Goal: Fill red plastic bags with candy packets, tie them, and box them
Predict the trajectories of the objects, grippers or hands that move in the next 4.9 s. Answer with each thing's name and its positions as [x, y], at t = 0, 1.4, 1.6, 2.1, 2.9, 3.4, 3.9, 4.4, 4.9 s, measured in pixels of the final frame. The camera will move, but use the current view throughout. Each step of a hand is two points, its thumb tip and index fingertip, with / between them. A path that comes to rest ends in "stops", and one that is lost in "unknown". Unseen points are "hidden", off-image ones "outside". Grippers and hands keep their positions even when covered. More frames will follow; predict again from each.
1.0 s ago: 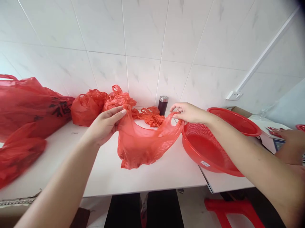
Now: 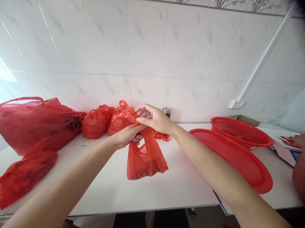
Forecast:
red plastic bag with candy: [144, 156] [145, 160] [144, 159] [141, 157] [147, 165] [148, 169] [149, 165] stops
left hand: [149, 125]/[143, 134] [142, 140]/[149, 136] [129, 155]/[133, 156] [134, 141]/[136, 143] [130, 171]/[135, 169] [144, 171]/[141, 171] [137, 169]/[141, 160] [147, 174]/[150, 161] [148, 166]/[155, 164]
right hand: [137, 122]/[136, 116] [145, 136]/[141, 141] [155, 138]/[156, 143] [147, 148]/[149, 145] [159, 156]/[158, 155] [157, 170]/[153, 160] [161, 161]/[157, 155] [154, 162]/[154, 157] [158, 154]/[155, 149]

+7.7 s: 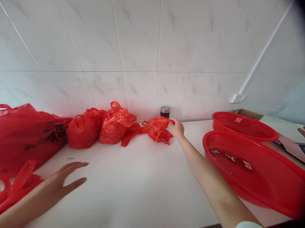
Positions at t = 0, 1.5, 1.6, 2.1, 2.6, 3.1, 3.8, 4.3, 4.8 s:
red plastic bag: [158, 129] [150, 176] [150, 176] [151, 186] [170, 203] [164, 190] [165, 181] [168, 191] [168, 196]
left hand: [92, 177]/[94, 162] [127, 177]/[128, 173] [123, 179]/[124, 173] [146, 184]/[154, 175] [133, 191]/[145, 181] [126, 197]/[133, 203] [141, 178]/[148, 168] [144, 197]/[158, 175] [148, 198]/[150, 174]
right hand: [171, 121]/[169, 121] [190, 165]/[178, 167] [194, 163]/[182, 165] [188, 190]/[176, 196] [187, 194]/[185, 198] [188, 174]/[175, 164] [179, 190]/[171, 178] [172, 186]/[163, 174] [219, 156]/[212, 145]

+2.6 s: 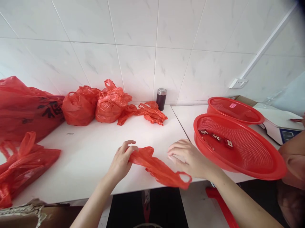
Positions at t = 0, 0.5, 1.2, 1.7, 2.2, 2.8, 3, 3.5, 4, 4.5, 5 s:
red plastic bag: [157, 168] [154, 159] [155, 154] [156, 159] [155, 163] [171, 162] [172, 164] [167, 164] [168, 164] [167, 165] [166, 166]
handful of red and gold candy packets: [207, 144] [207, 144] [207, 144] [207, 144] [210, 140] [200, 130] [172, 162] [170, 164] stops
handful of red and white candy packets: [217, 137] [217, 137] [217, 137] [217, 137] [217, 137] [217, 137] [217, 137] [210, 133] [206, 131] [198, 123] [160, 163]
left hand: [126, 158]/[137, 152] [120, 163]/[126, 167] [134, 150]/[141, 143] [135, 162]/[148, 147] [138, 162]/[141, 147] [156, 163]/[155, 144] [157, 164]/[155, 142] [154, 161]/[147, 142] [153, 163]/[141, 145] [145, 171]/[139, 161] [148, 171]/[141, 166]
right hand: [170, 159]/[168, 162] [175, 148]/[165, 140] [167, 160]/[161, 151] [160, 157]/[154, 148] [205, 134]/[200, 125] [197, 129]/[196, 128] [175, 154]/[167, 155] unknown

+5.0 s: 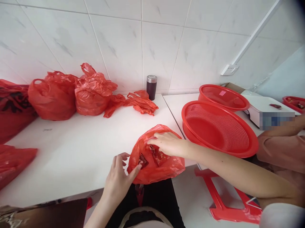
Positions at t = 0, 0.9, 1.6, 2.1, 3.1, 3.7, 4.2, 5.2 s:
red plastic bag: [155, 156] [134, 139] [117, 126] [104, 142] [93, 154] [114, 156] [117, 147] [129, 135]
left hand: [136, 164]/[129, 159] [67, 100]/[78, 105] [65, 93]/[69, 102] unknown
right hand: [162, 146]/[148, 145] [170, 112]/[176, 117] [168, 80]/[166, 79] [125, 91]/[115, 90] [104, 129]/[102, 131] [115, 122]/[108, 121] [136, 129]/[143, 131] [140, 127]/[140, 125]

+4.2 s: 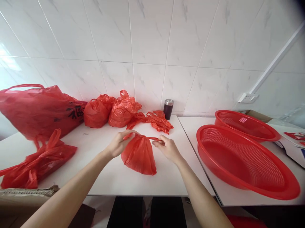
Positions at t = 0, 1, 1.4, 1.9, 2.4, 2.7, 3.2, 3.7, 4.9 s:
red plastic bag: [140, 155] [147, 147] [146, 146] [146, 148] [145, 149] [141, 152] [138, 155] [135, 156] [56, 163]
left hand: [134, 135]/[138, 137] [138, 138]/[135, 142] [137, 137]/[137, 141] [136, 140]/[136, 141] [131, 139]/[130, 145] [123, 142]/[123, 149] [112, 145]/[114, 148] [128, 149]/[129, 146] [45, 134]/[47, 132]
right hand: [156, 142]/[161, 145] [157, 142]/[157, 141] [156, 141]/[153, 140] [159, 143]/[156, 140] [156, 141]/[159, 143] [152, 143]/[160, 146] [152, 145]/[158, 143] [154, 142]/[160, 138] [155, 143]/[157, 141]

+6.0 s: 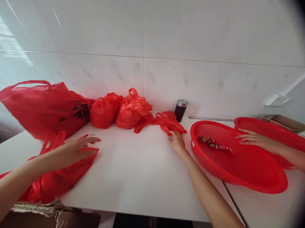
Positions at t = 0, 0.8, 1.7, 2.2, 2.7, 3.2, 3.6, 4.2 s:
red plastic bag: [171, 125] [161, 132] [160, 161] [160, 166] [160, 180] [164, 177] [173, 183] [167, 183]
left hand: [93, 151]/[98, 141] [161, 152]/[159, 145] [151, 160]/[155, 167] [139, 158]/[140, 162] [145, 164]/[145, 169] [148, 169]/[147, 164] [169, 176]/[164, 169] [140, 180]/[154, 173]
right hand: [170, 139]/[169, 135] [174, 136]/[175, 132] [169, 169]/[169, 163] [192, 162]/[193, 161] [164, 189]/[157, 194] [176, 190]/[165, 174] [178, 198]/[165, 182] [189, 197]/[173, 179]

